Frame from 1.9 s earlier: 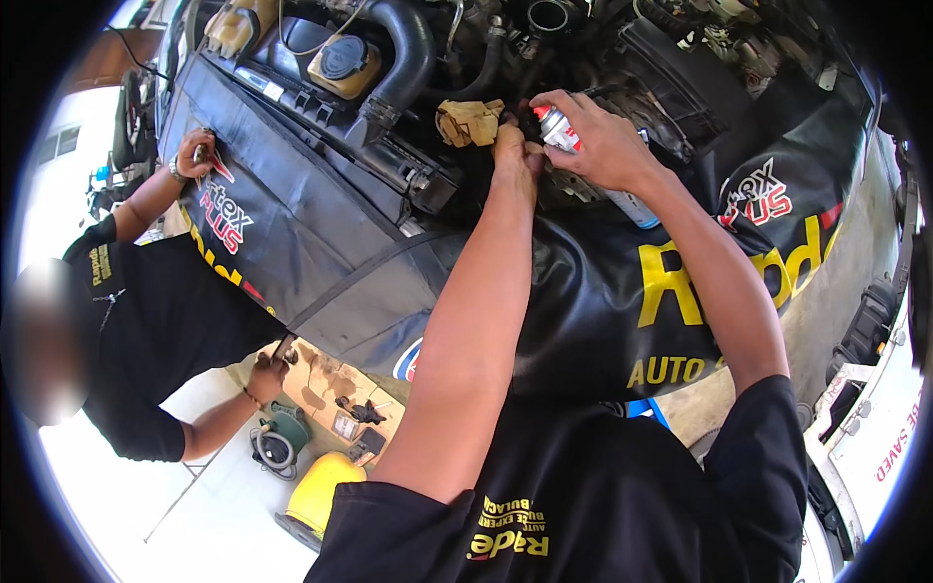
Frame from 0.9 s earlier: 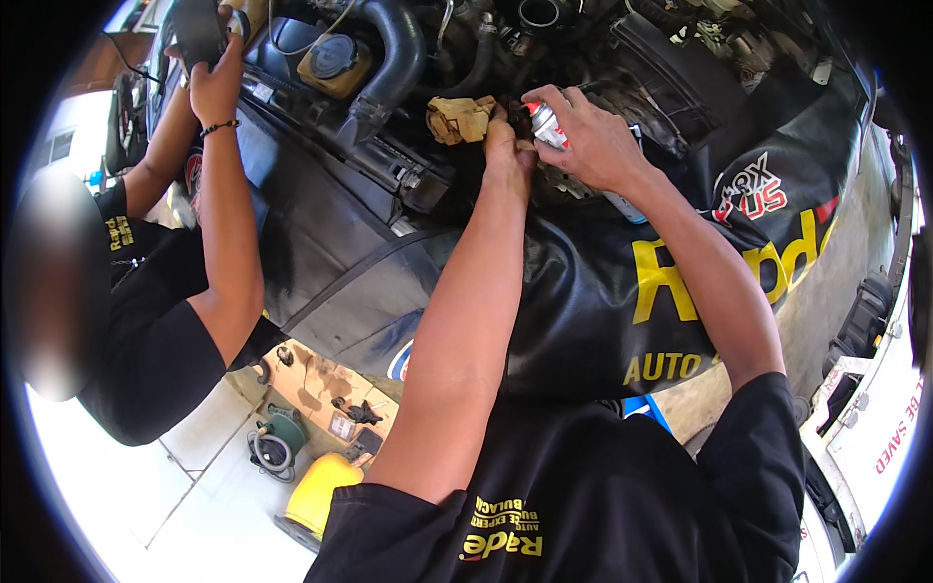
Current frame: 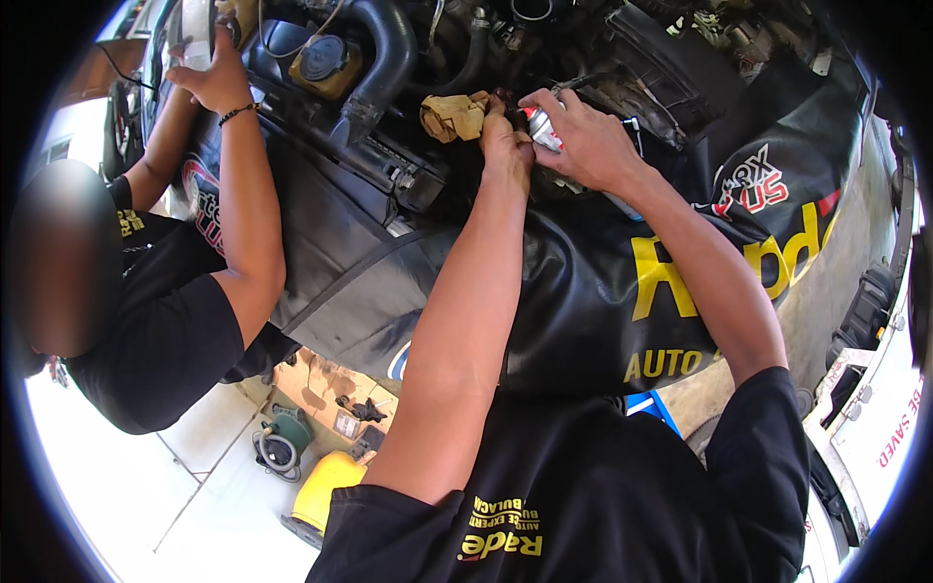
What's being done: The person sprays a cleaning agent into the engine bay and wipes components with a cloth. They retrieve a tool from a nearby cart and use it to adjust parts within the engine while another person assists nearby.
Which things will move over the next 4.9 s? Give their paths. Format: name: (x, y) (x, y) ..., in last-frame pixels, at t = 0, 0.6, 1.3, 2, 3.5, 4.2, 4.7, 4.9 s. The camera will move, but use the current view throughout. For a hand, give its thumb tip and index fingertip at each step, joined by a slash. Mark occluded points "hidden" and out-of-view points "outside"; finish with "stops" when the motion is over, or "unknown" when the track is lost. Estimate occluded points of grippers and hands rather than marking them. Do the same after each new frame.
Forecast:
aerosol spray can with red nozzle: (580, 160) (578, 159) (586, 157) (588, 158) (584, 157) (580, 158) (610, 98) (614, 91)
right hand: (536, 143)/(534, 97) (536, 145)/(534, 99) (535, 132)/(528, 84) (532, 138)/(533, 92) (533, 138)/(530, 89) (534, 138)/(530, 90) (561, 85)/(574, 26) (554, 94)/(572, 35)

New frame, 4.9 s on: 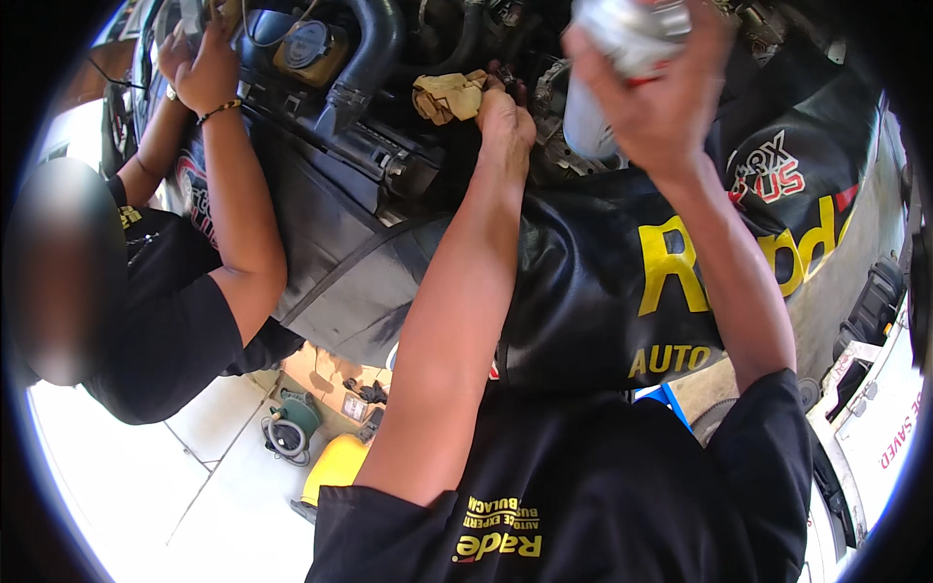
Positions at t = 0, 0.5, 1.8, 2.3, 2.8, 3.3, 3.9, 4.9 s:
aerosol spray can with red nozzle: (612, 70) (577, 146) (579, 142) (584, 141) (637, 75) (799, 526) (589, 578) (586, 571)
left hand: (484, 72)/(487, 60) (482, 75)/(494, 66) (488, 71)/(490, 72) (482, 78)/(490, 74) (478, 71)/(480, 70) (480, 65)/(480, 40) (605, 136)/(614, 108) (672, 248)/(682, 220)
right hand: (546, 76)/(563, 11) (526, 120)/(524, 71) (522, 121)/(520, 70) (529, 121)/(527, 71) (578, 56)/outside (796, 461)/(831, 483) outside (593, 582)/outside

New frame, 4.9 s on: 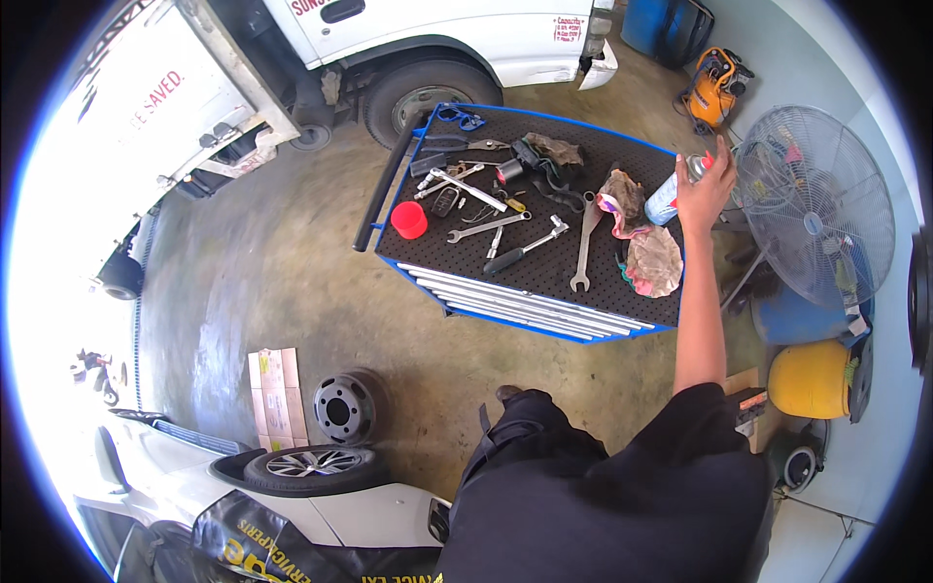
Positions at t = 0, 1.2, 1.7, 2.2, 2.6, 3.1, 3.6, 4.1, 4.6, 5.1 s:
aerosol spray can with red nozzle: (676, 191) (667, 165) (667, 165) (667, 165) (667, 165) hidden hidden hidden hidden hidden
stained pink patterned rag: (622, 201) (546, 182) (310, 577) (326, 494) (313, 553) outside outside outside outside outside
dark green cloth: (551, 154) (551, 154) (551, 154) (551, 154) (473, 205) (352, 297) (255, 387) outside outside outside
left hand: (338, 540)/(326, 540) outside outside/(308, 559) (315, 509)/(327, 478) (292, 580)/(283, 538) outside outside outside outside outside
right hand: (680, 157)/(722, 140) (556, 187)/(550, 170) outside/(315, 576) (492, 249)/(485, 233) (568, 155)/(561, 142) (442, 149)/(437, 135) (257, 351)/(254, 345) outside outside outside

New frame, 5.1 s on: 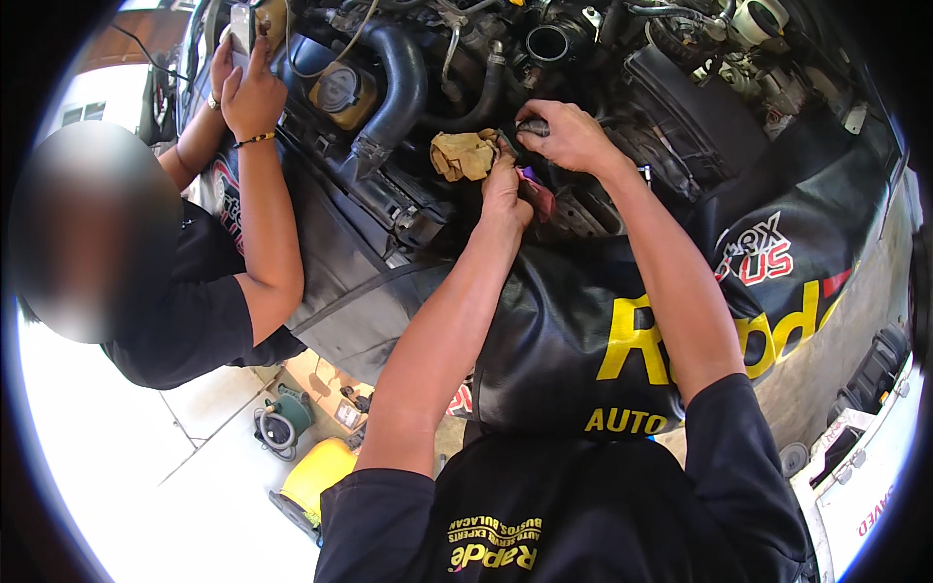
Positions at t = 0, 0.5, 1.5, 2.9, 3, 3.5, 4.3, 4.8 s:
left hand: (503, 140)/(511, 137) (506, 136)/(512, 134) (506, 135)/(516, 133) (504, 139)/(517, 136) (508, 138)/(520, 134) (510, 135)/(522, 134) (502, 137)/(523, 135) (514, 140)/(530, 136)
right hand: (523, 138)/(526, 118) (531, 126)/(536, 109) (531, 120)/(535, 104) (521, 148)/(520, 128) (526, 145)/(523, 126) (524, 132)/(520, 117) (524, 129)/(520, 109) (526, 141)/(518, 127)

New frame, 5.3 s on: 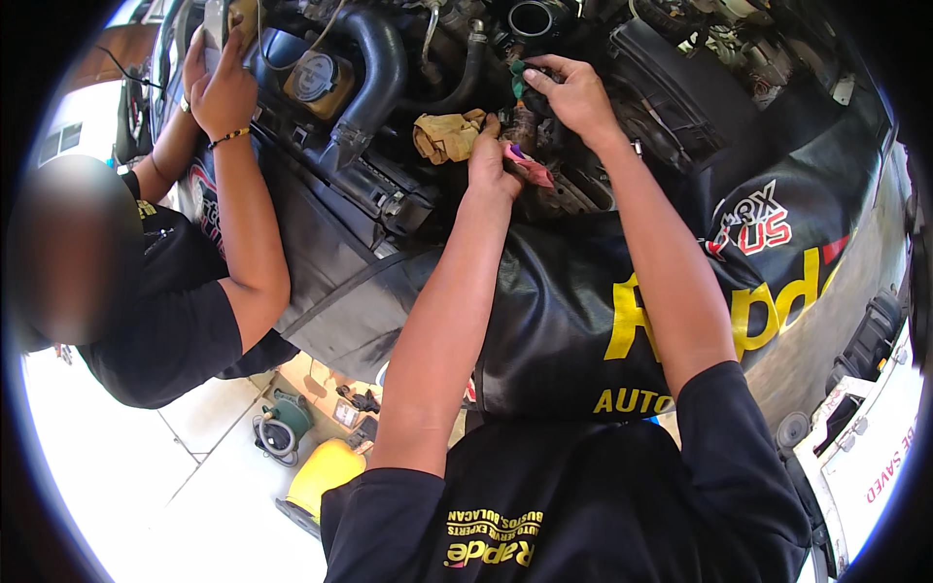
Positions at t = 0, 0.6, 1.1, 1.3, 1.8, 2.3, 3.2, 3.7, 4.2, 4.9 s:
dark green cloth: (531, 87) (517, 109) (513, 117) (518, 98) (516, 119) (535, 91) (509, 112) (535, 81) (523, 99) (527, 85)
right hand: (522, 80)/(524, 67) (518, 94)/(516, 84) (509, 111)/(505, 99) (519, 88)/(517, 79) (519, 118)/(512, 103) (525, 81)/(519, 71) (506, 113)/(511, 93) (531, 61)/(537, 52) (517, 87)/(525, 75) (521, 81)/(527, 66)

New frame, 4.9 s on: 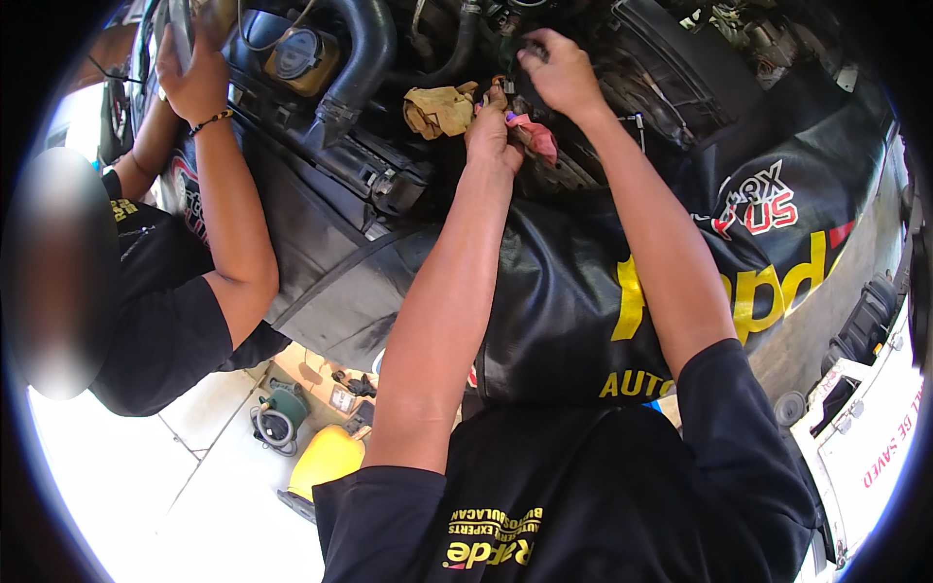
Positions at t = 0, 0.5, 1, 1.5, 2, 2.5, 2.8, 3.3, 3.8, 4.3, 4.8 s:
dark green cloth: (523, 58) (517, 68) (518, 71) (505, 77) (506, 75) (512, 52) (508, 71) (502, 74) (507, 60) (510, 64) (542, 33)
left hand: (489, 84)/(497, 89) (496, 86)/(497, 91) (502, 90)/(503, 91) (504, 96)/(503, 94) (499, 89)/(502, 93) (493, 89)/(500, 90) (493, 85)/(502, 90) (497, 101)/(498, 92) (491, 82)/(499, 84) stops
right hand: (517, 54)/(523, 39) (511, 67)/(515, 51) (507, 77)/(510, 56) (505, 80)/(511, 58) (510, 86)/(516, 59) (510, 55)/(519, 45) (504, 74)/(515, 54) (511, 88)/(512, 54) (508, 68)/(519, 45) (513, 77)/(516, 59) (546, 22)/(541, 19)

